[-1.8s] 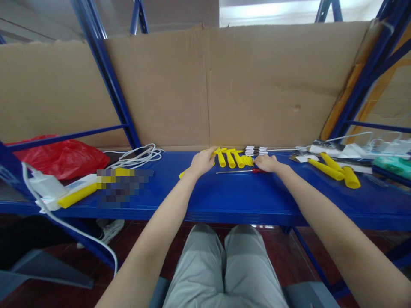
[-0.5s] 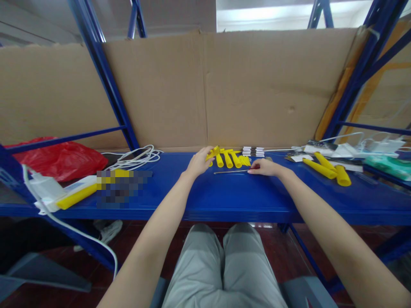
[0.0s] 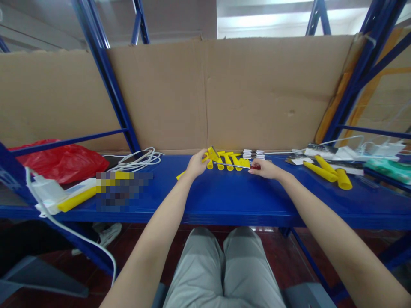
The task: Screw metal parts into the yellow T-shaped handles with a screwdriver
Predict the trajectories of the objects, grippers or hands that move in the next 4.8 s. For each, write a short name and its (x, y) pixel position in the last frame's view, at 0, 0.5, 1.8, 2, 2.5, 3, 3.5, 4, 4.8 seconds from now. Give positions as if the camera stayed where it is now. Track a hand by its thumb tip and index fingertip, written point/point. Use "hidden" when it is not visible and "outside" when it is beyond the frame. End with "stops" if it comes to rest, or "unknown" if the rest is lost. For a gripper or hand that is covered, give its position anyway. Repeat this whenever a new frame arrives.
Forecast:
yellow T-shaped handle: (197, 165) (199, 166) (199, 166) (200, 165) (201, 166) (202, 164) (204, 168) (206, 172) (205, 173)

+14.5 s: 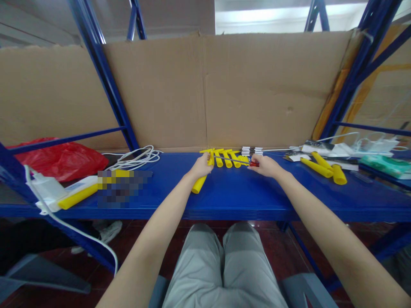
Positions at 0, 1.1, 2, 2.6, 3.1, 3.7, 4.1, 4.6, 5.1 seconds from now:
right hand: (248, 166)/(252, 165) (247, 167)/(253, 168) (250, 167)/(252, 165) (251, 167)/(252, 168) (252, 167)/(254, 166) (256, 171)/(253, 170) (256, 173)/(251, 172) (249, 173)/(249, 171) (246, 171)/(245, 167)

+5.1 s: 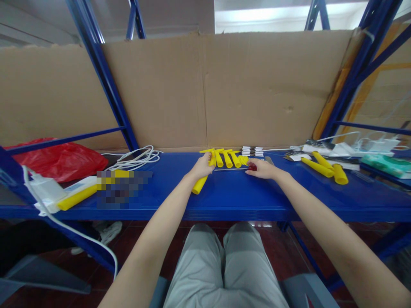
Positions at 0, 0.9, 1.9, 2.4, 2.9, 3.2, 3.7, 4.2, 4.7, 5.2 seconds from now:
left hand: (212, 166)/(213, 156) (213, 166)/(216, 157) (216, 166)/(220, 158) (217, 166)/(221, 157) stops
right hand: (246, 171)/(246, 166) (222, 159)/(221, 158) (222, 157)/(220, 158) (223, 157)/(222, 159) (222, 156)/(221, 158) (222, 156)/(222, 159) (223, 156)/(224, 159) stops

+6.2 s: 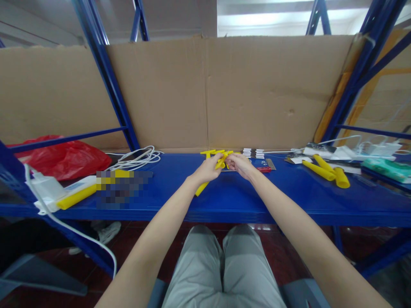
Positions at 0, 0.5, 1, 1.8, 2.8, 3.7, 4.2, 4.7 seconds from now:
yellow T-shaped handle: (209, 175) (206, 174) (207, 174) (207, 175) (214, 172) (252, 162) (220, 151) (199, 160)
left hand: (220, 168)/(226, 159) (216, 166)/(220, 157) (217, 165)/(220, 154) (217, 166)/(220, 154) (225, 161)/(224, 155) (256, 155)/(261, 154) (225, 142)/(226, 139) (205, 147)/(201, 143)
right hand: (225, 158)/(228, 160) (234, 154)/(236, 157) (266, 159)/(266, 161) (267, 162)/(266, 164) (265, 160)/(262, 162) (264, 163)/(262, 166) stops

